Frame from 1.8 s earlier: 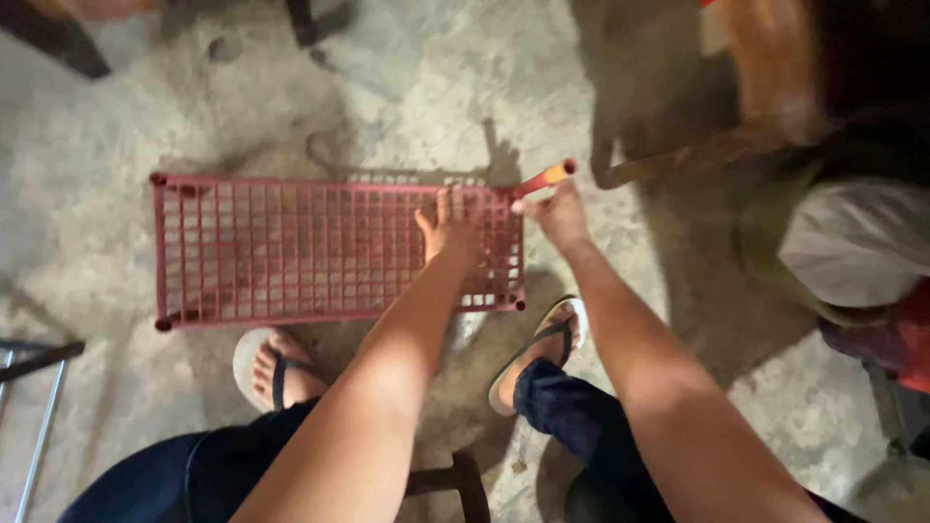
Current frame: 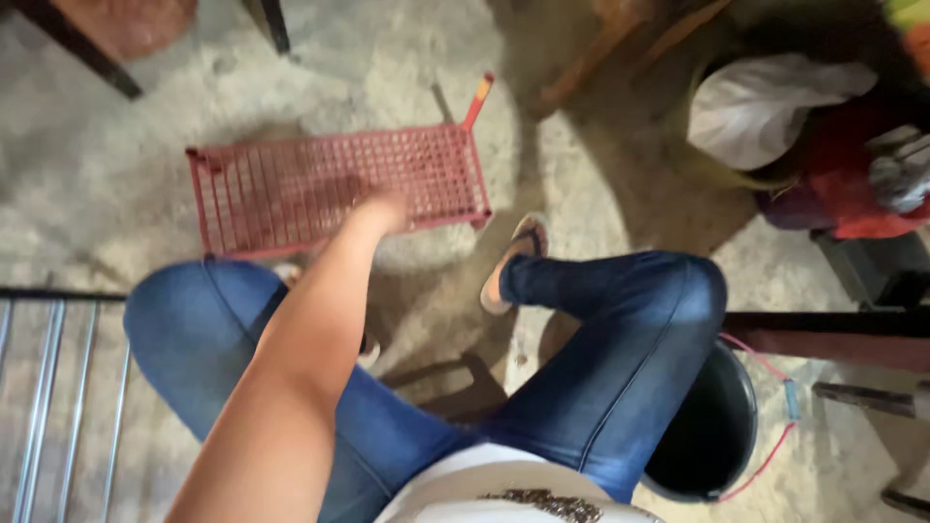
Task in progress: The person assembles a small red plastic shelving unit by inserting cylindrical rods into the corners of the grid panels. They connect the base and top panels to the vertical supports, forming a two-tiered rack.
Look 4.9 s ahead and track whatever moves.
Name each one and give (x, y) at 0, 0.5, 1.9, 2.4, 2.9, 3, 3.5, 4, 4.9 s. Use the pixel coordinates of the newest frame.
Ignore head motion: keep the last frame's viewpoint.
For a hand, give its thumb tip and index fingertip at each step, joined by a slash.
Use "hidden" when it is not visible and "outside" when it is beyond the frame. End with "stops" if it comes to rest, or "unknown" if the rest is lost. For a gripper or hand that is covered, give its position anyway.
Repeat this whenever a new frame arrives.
red rod with yellow tape: hidden (537, 164) (507, 188) (504, 189) (509, 189) (509, 193) (502, 192) (508, 189) (508, 209)
left hand: (400, 223)/(397, 211) (423, 226)/(420, 200) (424, 231)/(415, 207) (425, 233)/(415, 206) (426, 231)/(417, 205) (427, 231)/(416, 205) (430, 229)/(419, 203) (433, 227)/(423, 206) (403, 236)/(395, 217)
right hand: (885, 33)/(909, 25) (525, 170)/(526, 162) (502, 194)/(507, 188) (499, 196)/(504, 186) (503, 202)/(503, 193) (502, 209)/(504, 190) (509, 193)/(525, 189) (521, 201)/(529, 191) outside

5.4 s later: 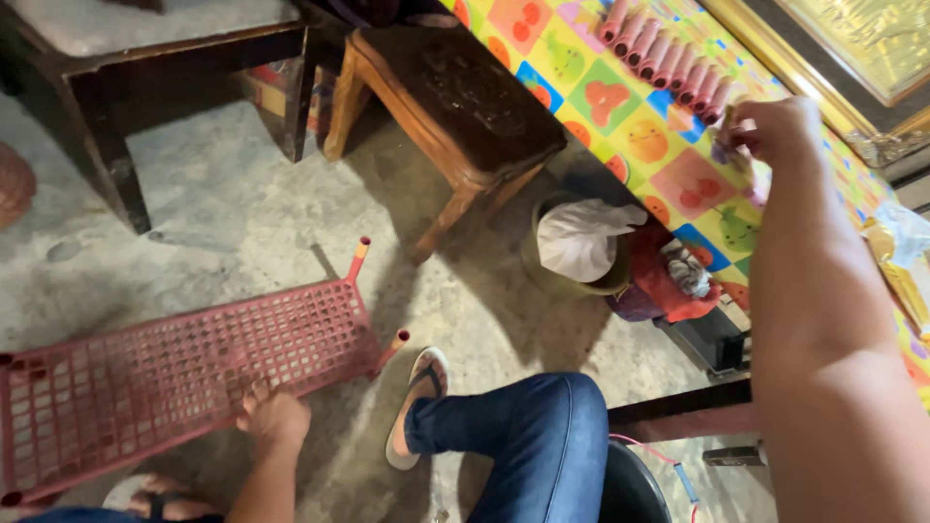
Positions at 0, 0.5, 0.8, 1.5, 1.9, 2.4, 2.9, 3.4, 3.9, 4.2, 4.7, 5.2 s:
red rod with yellow tape: (734, 138) (465, 172) (262, 287) (120, 394) outside outside outside (7, 389) outside outside (7, 391) outside
left hand: (297, 400)/(272, 377) (353, 257)/(353, 261) (129, 284)/(191, 281) (120, 426)/(108, 401) (104, 480)/(66, 470) (141, 474)/(85, 471) (148, 471)/(92, 468) (150, 471)/(98, 467) (152, 467)/(98, 466) (142, 467)/(100, 468) (134, 476)/(70, 498) (148, 428)/(166, 424)
right hand: (740, 111)/(747, 120) (434, 177)/(427, 156) (272, 273)/(268, 269) (158, 349)/(164, 342) (35, 375)/(28, 355) (40, 377)/(25, 366) (38, 375)/(29, 377) (31, 374)/(31, 352) (32, 394)/(4, 373) (20, 373)/(61, 347) (29, 369)/(9, 311) (406, 274)/(391, 256)

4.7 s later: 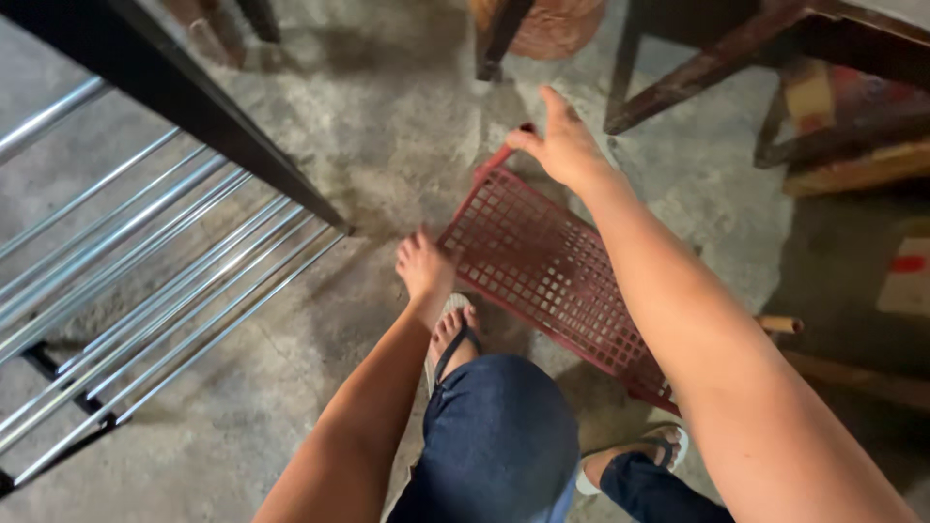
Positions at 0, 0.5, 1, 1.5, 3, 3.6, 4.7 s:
red rod with yellow tape: (509, 148) (515, 117) stops
red rod with yellow tape: hidden hidden hidden hidden (481, 295) (368, 235) (306, 216)
left hand: (459, 251)/(422, 224) (553, 266)/(550, 269) outside/(772, 484) outside/(709, 503) (473, 294)/(471, 273) (430, 244)/(424, 235) (434, 233)/(435, 214)
right hand: (515, 138)/(547, 89) outside outside outside (562, 291)/(557, 280) (484, 241)/(486, 226) (428, 239)/(437, 214)

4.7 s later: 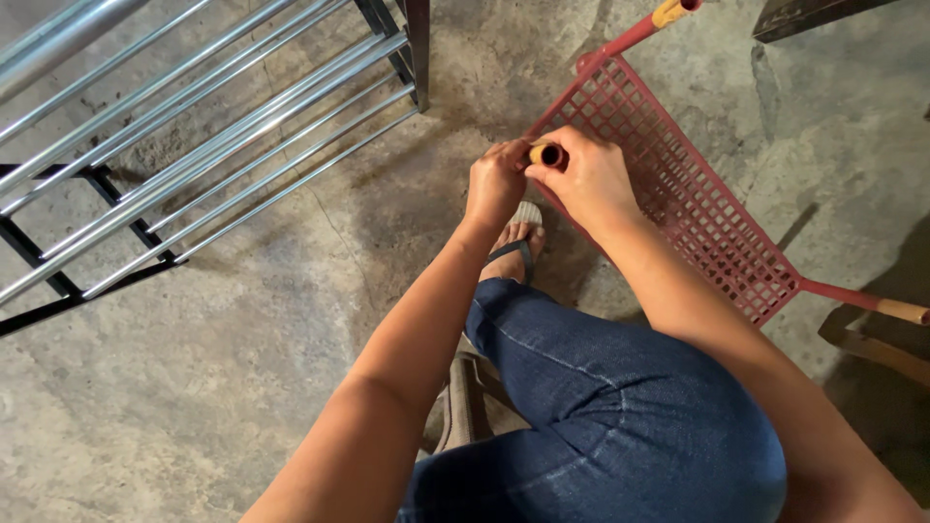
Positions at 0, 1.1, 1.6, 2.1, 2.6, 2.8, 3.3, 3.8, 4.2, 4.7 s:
left hand: (526, 165)/(534, 142) (535, 158)/(531, 143) (531, 161)/(535, 134) (512, 153)/(523, 144) (578, 184)/(553, 189) (835, 114)/(749, 156) outside (771, 285)/(755, 276) (750, 271)/(758, 249) (830, 295)/(822, 281)
right hand: (527, 172)/(543, 144) (542, 164)/(551, 143) (534, 167)/(550, 144) (532, 175)/(550, 141) (706, 369)/(717, 339) (836, 427)/(840, 431) outside outside outside unknown

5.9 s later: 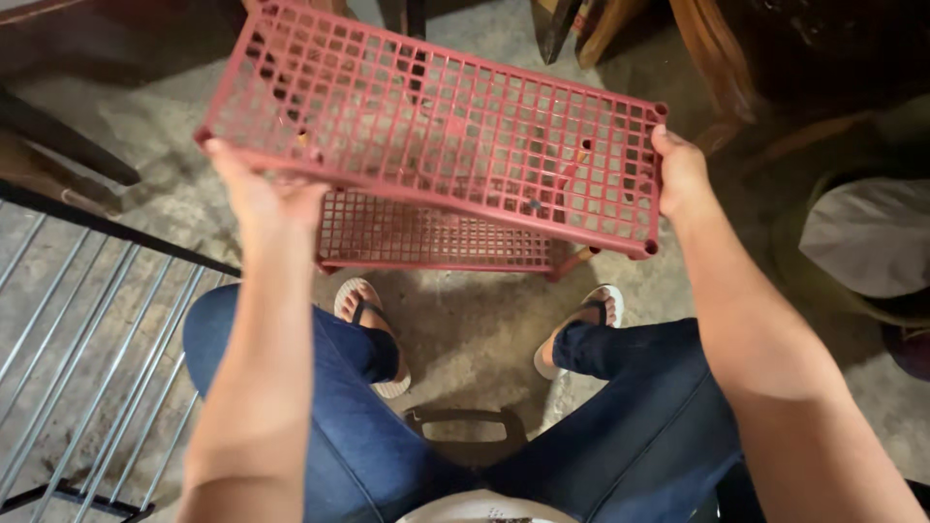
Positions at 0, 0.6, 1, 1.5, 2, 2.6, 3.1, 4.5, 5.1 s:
red plastic grid panel: (443, 126) (448, 164) (444, 169) (443, 168) (441, 170) (438, 176) (438, 180) (463, 196) (466, 198)
left hand: (219, 145)/(271, 126) (262, 169)/(265, 182) (262, 173)/(261, 192) (262, 174)/(261, 195) (263, 176)/(264, 197) (267, 191)/(266, 204) (274, 193)/(268, 205) (305, 202)/(295, 214) (307, 205)/(300, 227)
right hand: (658, 130)/(639, 128) (623, 153)/(609, 150) (613, 157)/(602, 156) (606, 159)/(597, 159) (612, 170)/(613, 181) (599, 224)/(601, 233) (598, 227)/(601, 238) (605, 247)/(607, 250) (606, 247)/(610, 249)

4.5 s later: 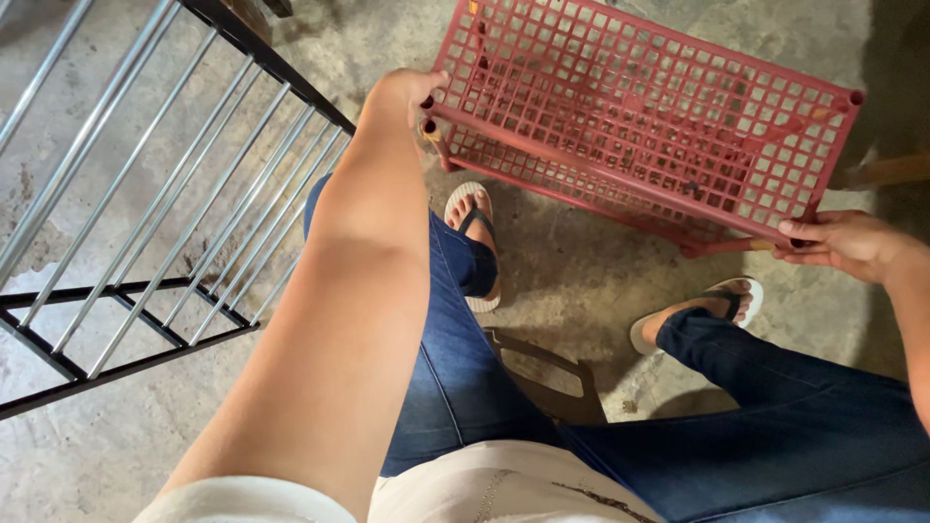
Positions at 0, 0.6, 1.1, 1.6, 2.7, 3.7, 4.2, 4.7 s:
red plastic grid panel: (634, 113) (636, 117) (635, 116) (624, 105) (618, 127) (616, 135) stops
left hand: (446, 76)/(429, 88) (446, 80)/(430, 105) (446, 93)/(424, 110) (440, 87)/(420, 89) outside outside/(471, 2) outside/(469, 11) outside
right hand: (783, 225)/(779, 227) (786, 225)/(785, 229) (783, 227)/(785, 229) (776, 233)/(770, 235) (779, 247)/(769, 249) (773, 249)/(766, 251) (774, 252)/(767, 254) (779, 252)/(773, 256)

